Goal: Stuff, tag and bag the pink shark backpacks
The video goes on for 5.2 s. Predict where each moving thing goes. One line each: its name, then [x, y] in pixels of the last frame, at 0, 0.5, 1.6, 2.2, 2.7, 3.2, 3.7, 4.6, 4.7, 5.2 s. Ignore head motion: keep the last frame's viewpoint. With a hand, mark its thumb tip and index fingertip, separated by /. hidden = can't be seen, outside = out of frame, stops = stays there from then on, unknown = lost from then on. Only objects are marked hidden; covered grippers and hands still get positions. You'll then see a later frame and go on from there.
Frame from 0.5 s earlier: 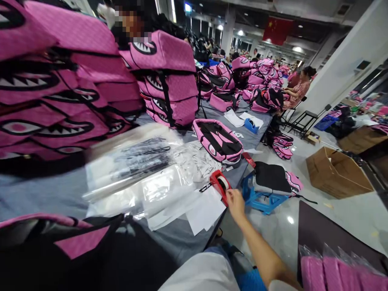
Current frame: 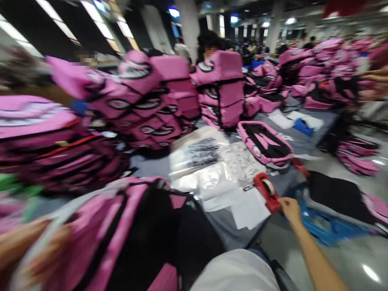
pink shark backpack: hidden hidden outside outside outside outside [96, 275] [95, 275] [93, 277] [77, 284]
white handle wrapping paper: hidden hidden outside outside outside outside outside [21, 287] [18, 287] outside
right hand: [278, 198]/[279, 204] [238, 210]/[244, 213] [78, 271]/[134, 238] [67, 261]/[115, 233] [78, 288]/outside [214, 212]/[216, 212] [189, 209]/[187, 205] [123, 181]/[115, 181] [126, 183]/[115, 183] [123, 193]/[113, 195]

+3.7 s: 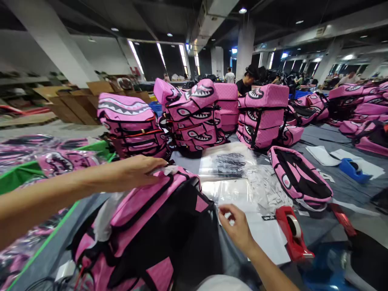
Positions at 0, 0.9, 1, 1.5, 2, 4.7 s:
white handle wrapping paper: [112, 206] [124, 218] [124, 217] [114, 210] [100, 228] hidden
left hand: [164, 173]/[170, 167] [171, 170]/[181, 174] [175, 171]/[184, 175] [180, 172]/[170, 179] [154, 171]/[152, 179] [157, 169]/[159, 166]
right hand: [218, 214]/[216, 210] [184, 171]/[179, 170] [186, 173]/[179, 171] [182, 180]/[175, 179] [179, 178]/[167, 180] [221, 203]/[225, 209]

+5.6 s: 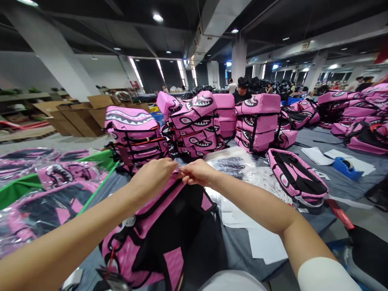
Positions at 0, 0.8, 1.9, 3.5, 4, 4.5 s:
pink shark backpack: [161, 230] [161, 227] [166, 227] [155, 202] hidden hidden
translucent white tag wrapping sheet: hidden hidden hidden [240, 211] [241, 217] [233, 207]
left hand: [172, 169]/[175, 174] [171, 169]/[176, 174] [175, 170]/[177, 155] unknown
right hand: [176, 170]/[180, 171] [174, 168]/[178, 169] [174, 171]/[164, 157] [199, 212]/[195, 207] [258, 220]/[257, 213] [234, 209]/[234, 209]

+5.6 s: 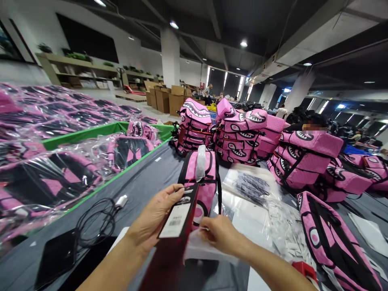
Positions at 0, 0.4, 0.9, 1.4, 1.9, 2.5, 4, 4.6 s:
translucent white tag wrapping sheet: [206, 247] [202, 220] [202, 219] [201, 212] [198, 214] [200, 219] [193, 209] [195, 210]
red and black hang tag: [177, 225] [198, 227] [194, 220] stops
left hand: [191, 195]/[185, 192] [194, 220]/[196, 216] [190, 190]/[190, 193] [186, 176]/[187, 184] [193, 175]/[192, 182] [188, 187]/[189, 188] [186, 187]/[184, 185] [197, 179]/[197, 187]
right hand: [205, 227]/[206, 232] [210, 193]/[211, 191] [214, 191]/[213, 192] [211, 181]/[219, 188] [203, 180]/[205, 184] [193, 177]/[187, 189] [201, 185]/[203, 191] [209, 183]/[198, 185]

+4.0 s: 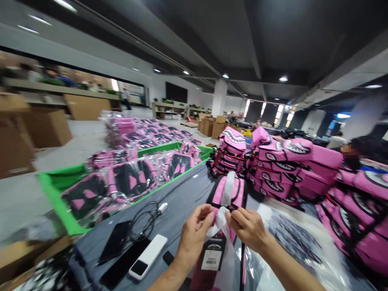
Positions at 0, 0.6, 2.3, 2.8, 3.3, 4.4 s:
translucent white tag wrapping sheet: [218, 242] [225, 233] hidden hidden [217, 253] [222, 276]
red and black hang tag: [211, 260] [211, 260] hidden hidden [217, 264] [225, 279]
left hand: [215, 213]/[213, 210] [226, 207]/[224, 216] unknown
right hand: [229, 216]/[230, 224] [237, 217]/[226, 215] outside unknown

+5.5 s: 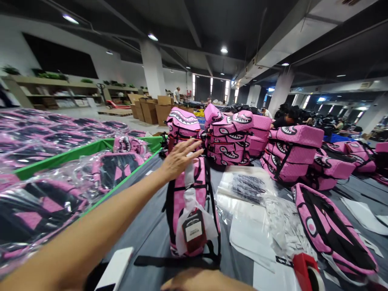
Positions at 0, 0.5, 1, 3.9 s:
pink shark backpack: hidden [198, 209] [199, 224] [199, 196]

